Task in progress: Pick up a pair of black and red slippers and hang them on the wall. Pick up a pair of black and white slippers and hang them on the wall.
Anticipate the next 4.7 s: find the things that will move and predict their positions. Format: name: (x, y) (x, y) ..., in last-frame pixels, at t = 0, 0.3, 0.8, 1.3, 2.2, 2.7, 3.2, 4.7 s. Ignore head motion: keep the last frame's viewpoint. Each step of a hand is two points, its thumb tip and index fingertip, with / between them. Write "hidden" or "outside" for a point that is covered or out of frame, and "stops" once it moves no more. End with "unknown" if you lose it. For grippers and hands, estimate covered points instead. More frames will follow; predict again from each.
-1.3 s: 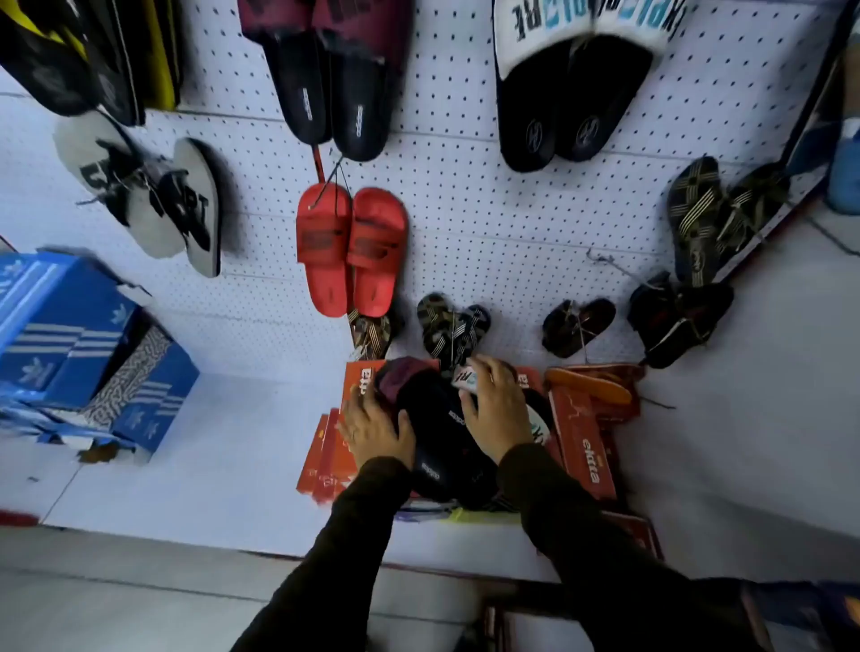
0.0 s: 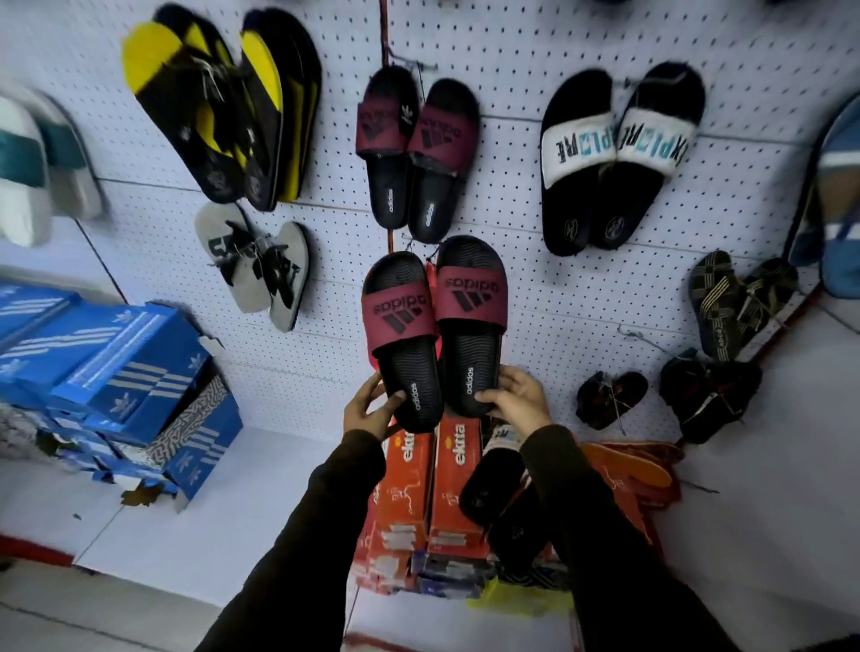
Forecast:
black and maroon Adidas slippers: (435, 329) (422, 231) (402, 112) (391, 154) (399, 183) stops
black and white Explore slippers: (508, 495) (508, 495) (508, 495) (508, 495) (508, 495) (530, 458) (546, 464) (697, 139)
left hand: (403, 396)/(386, 373) (373, 299)/(356, 274) (345, 174)/(331, 147) (343, 204)/(332, 183) (412, 370)/(409, 361) (484, 476)/(468, 471) (495, 507)/(486, 507) (580, 219)/(566, 213)
right hand: (476, 403)/(485, 372) (459, 314)/(475, 284) (440, 206)/(454, 180) (429, 240)/(445, 217) (472, 376)/(483, 365) (528, 532)/(543, 528) (553, 542)/(558, 525) (689, 232)/(709, 199)

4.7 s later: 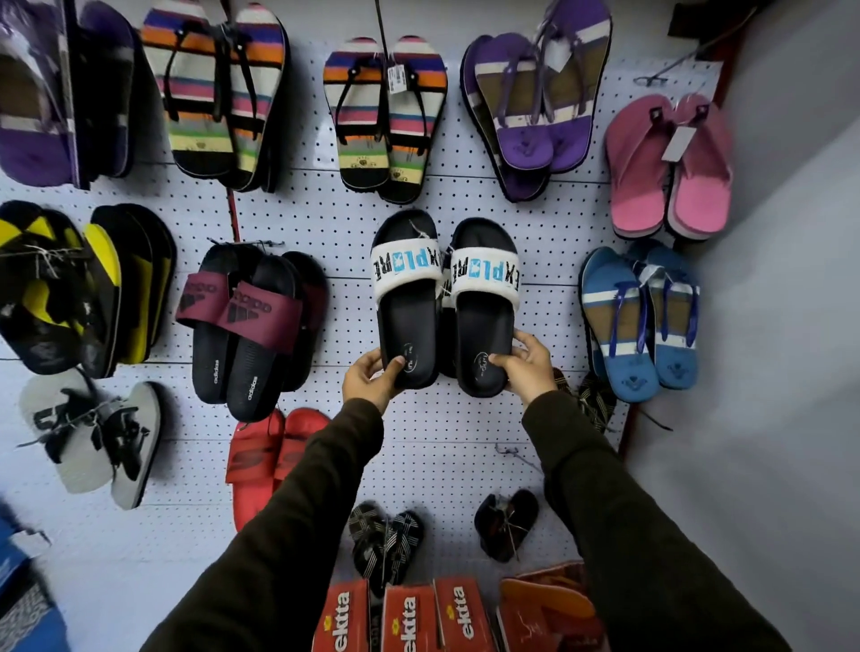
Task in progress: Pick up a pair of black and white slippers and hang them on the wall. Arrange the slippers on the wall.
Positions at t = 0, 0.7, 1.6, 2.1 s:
black and maroon Adidas slippers: (239, 329) (239, 329) (236, 322) (256, 326)
black and white Explore slippers: (445, 301) (441, 307) (418, 308) (407, 306)
left hand: (400, 361)/(393, 355) (439, 348)/(428, 308) (294, 318)/(284, 280) (220, 338)/(208, 302)
right hand: (492, 363)/(504, 334) (471, 339)/(479, 303) (344, 323)/(358, 287) (255, 341)/(257, 307)

